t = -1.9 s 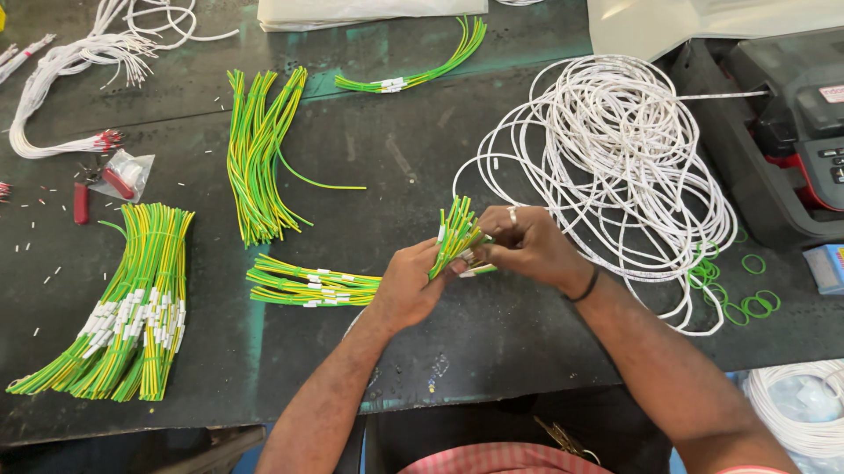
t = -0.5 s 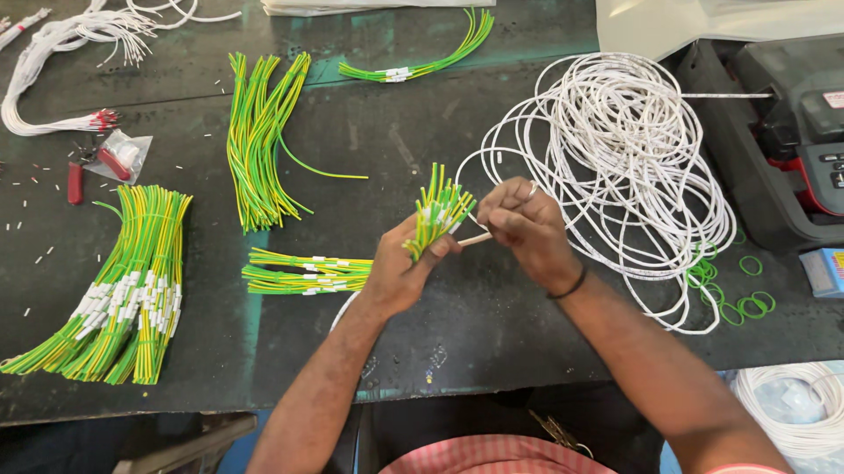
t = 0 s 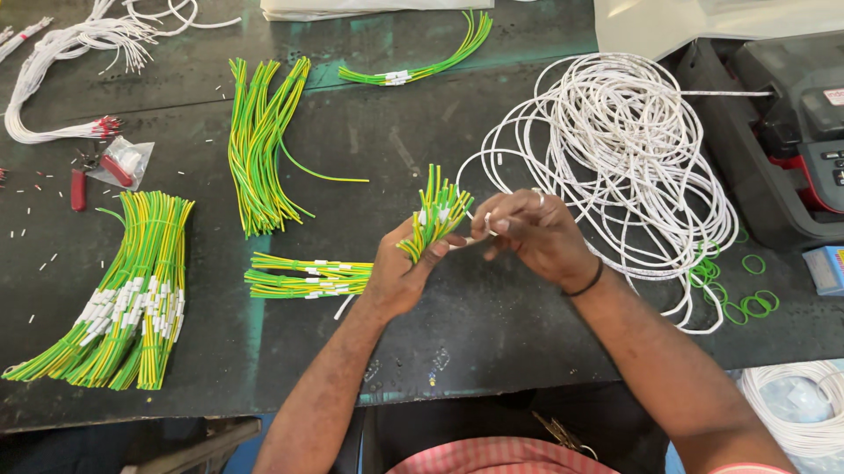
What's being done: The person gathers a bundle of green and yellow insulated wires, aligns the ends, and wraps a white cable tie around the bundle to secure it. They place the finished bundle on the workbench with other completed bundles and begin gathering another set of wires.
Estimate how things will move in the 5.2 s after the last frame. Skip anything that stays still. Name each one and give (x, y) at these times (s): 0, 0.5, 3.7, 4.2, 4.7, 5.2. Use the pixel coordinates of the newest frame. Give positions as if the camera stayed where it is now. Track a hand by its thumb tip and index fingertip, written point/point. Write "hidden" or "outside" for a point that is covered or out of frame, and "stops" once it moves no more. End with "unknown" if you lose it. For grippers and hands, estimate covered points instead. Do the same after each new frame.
green and yellow wire bundle: (433, 224) (439, 226) (449, 222) (450, 221) (451, 222) (442, 218)
left hand: (446, 240)/(453, 218) (453, 246)/(460, 237) (460, 247)/(464, 244) (462, 247)/(469, 235) (462, 249)/(466, 244) (453, 239)/(460, 234)
right hand: (502, 222)/(495, 223) (500, 213)/(494, 213) outside/(774, 417) unknown

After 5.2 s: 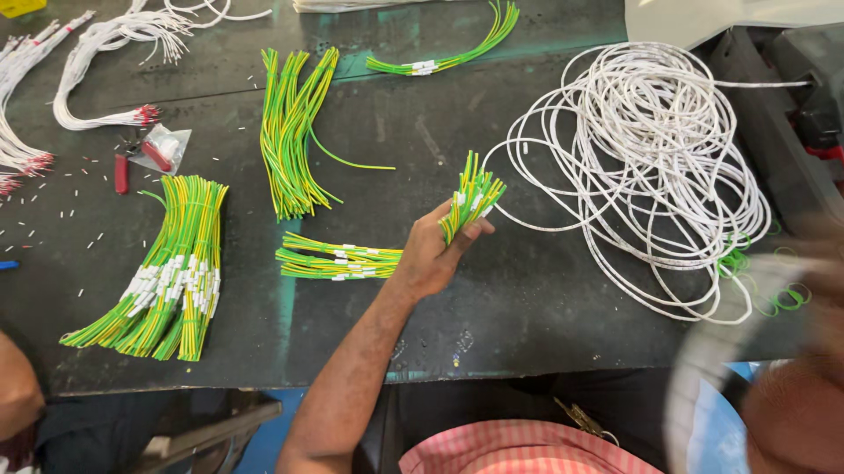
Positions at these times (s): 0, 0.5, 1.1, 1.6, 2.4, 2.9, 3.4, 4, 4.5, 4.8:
short white sleeve tubing strip: hidden (553, 318) (542, 316) (543, 314) (530, 329) (537, 320) (532, 316) (530, 329) (527, 332) (524, 325)
right hand: (731, 317)/(695, 249) (529, 214)/(518, 199) (519, 211)/(517, 206) (512, 209)/(515, 193) (503, 223)/(492, 219) (519, 206)/(525, 196) (513, 216)/(512, 210) (496, 226)/(499, 206) (493, 219)/(490, 218) (489, 210)/(487, 206)

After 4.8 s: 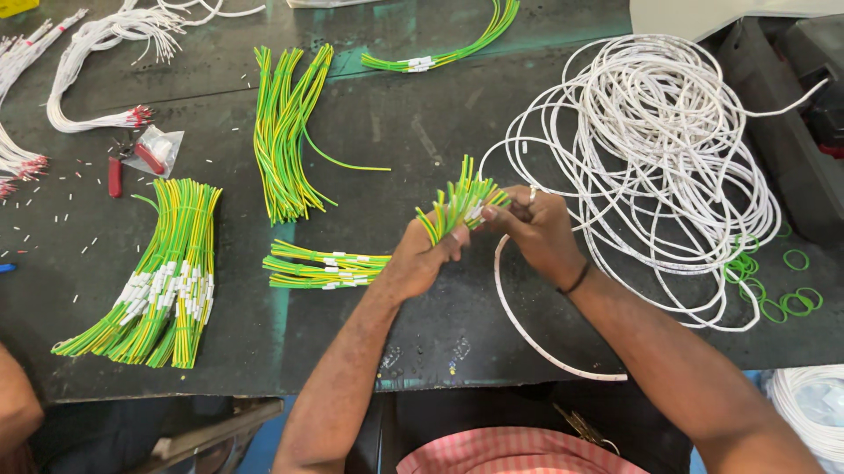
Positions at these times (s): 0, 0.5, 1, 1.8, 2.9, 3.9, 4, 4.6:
green and yellow wire bundle: (462, 208) (463, 209) (465, 208) (467, 211) (475, 214) (478, 219) stops
short white sleeve tubing strip: (524, 332) (525, 319) (540, 325) (557, 312) (551, 313) (557, 282) (559, 284) (551, 280)
left hand: (464, 230)/(474, 225) (474, 232)/(482, 202) (476, 237)/(487, 228) (479, 240)/(489, 231) (487, 247)/(488, 226) (485, 251)/(497, 237) stops
right hand: (487, 212)/(486, 208) (544, 209)/(529, 195) (531, 211)/(520, 198) (516, 219)/(518, 206) (505, 248)/(496, 230) (514, 218)/(515, 203) (513, 215)/(512, 203) (518, 224)/(513, 213)

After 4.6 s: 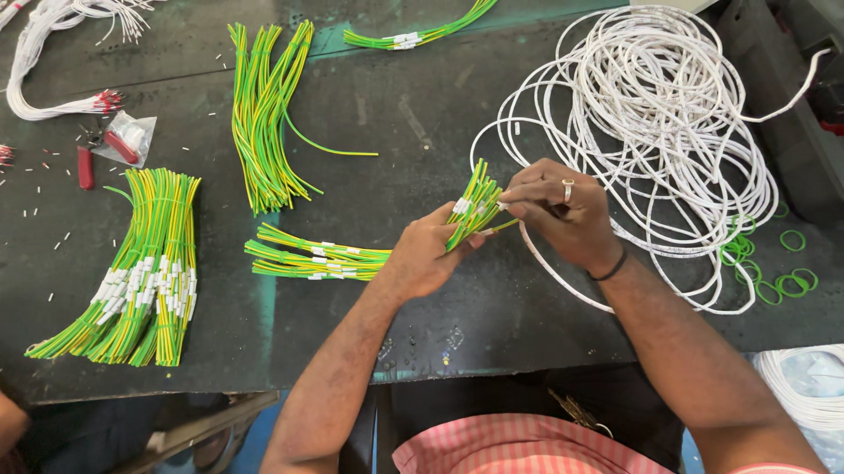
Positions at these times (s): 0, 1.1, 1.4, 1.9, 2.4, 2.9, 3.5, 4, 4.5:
green and yellow wire bundle: (472, 208) (472, 207) (475, 208) (475, 209) (476, 210) (478, 213) (476, 212) (472, 203) (457, 193)
short white sleeve tubing strip: (546, 266) hidden hidden (561, 212) hidden hidden hidden hidden hidden
left hand: (481, 242)/(489, 225) (481, 238)/(490, 225) (483, 240)/(490, 225) (484, 242)/(488, 226) (484, 241)/(489, 225) (487, 244)/(488, 229) (479, 250)/(486, 234) (480, 236)/(486, 214) (458, 212)/(457, 219)
right hand: (511, 209)/(507, 198) (516, 200)/(520, 188) (511, 197)/(502, 191) (519, 210)/(516, 180) (536, 191)/(540, 171) (514, 196)/(500, 195) (495, 224)/(499, 201) (482, 223)/(483, 208) (490, 201)/(490, 204)

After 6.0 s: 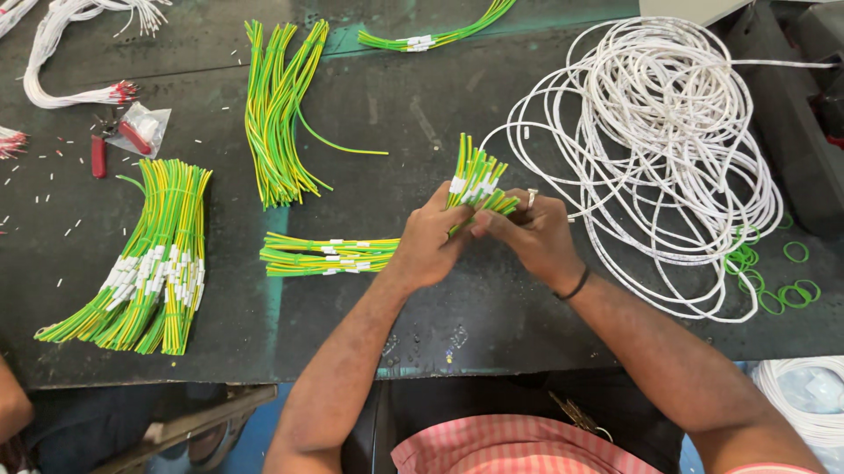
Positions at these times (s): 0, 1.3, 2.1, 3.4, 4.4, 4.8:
short white sleeve tubing strip: hidden (575, 235) (544, 234) (537, 237) (525, 242) (535, 240)
left hand: (475, 232)/(479, 209) (490, 222)/(485, 203) (489, 221)/(484, 199) (483, 229)/(478, 209) (486, 231)/(481, 208) (491, 222)/(485, 200)
right hand: (489, 216)/(484, 215) (584, 179)/(581, 179) (543, 196)/(544, 191) (530, 206)/(537, 196) (518, 219)/(524, 201) (519, 214)/(520, 209)

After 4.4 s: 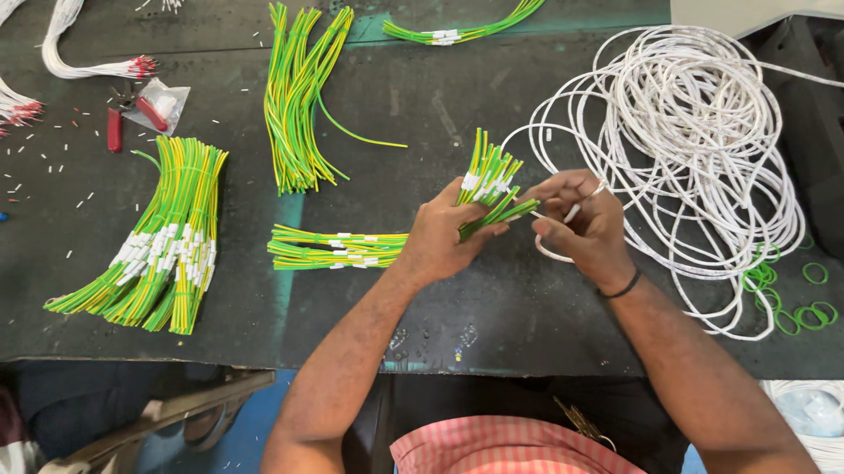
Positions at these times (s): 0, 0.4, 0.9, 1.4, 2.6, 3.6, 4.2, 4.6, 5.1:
green and yellow wire bundle: (485, 190) (497, 176) (499, 174) (492, 182) (488, 189) (493, 189) (500, 185) (500, 187) (492, 192)
short white sleeve tubing strip: (541, 245) (548, 244) (547, 235) hidden (602, 204) (602, 204) (583, 205) (557, 221) (542, 229)
right hand: (535, 222)/(542, 204) (534, 217)/(536, 211) (556, 206)/(558, 196) (568, 198)/(565, 185) (554, 204)/(566, 193) (558, 202)/(568, 197) (549, 208)/(562, 191) (538, 213)/(535, 206) (527, 213)/(521, 219)

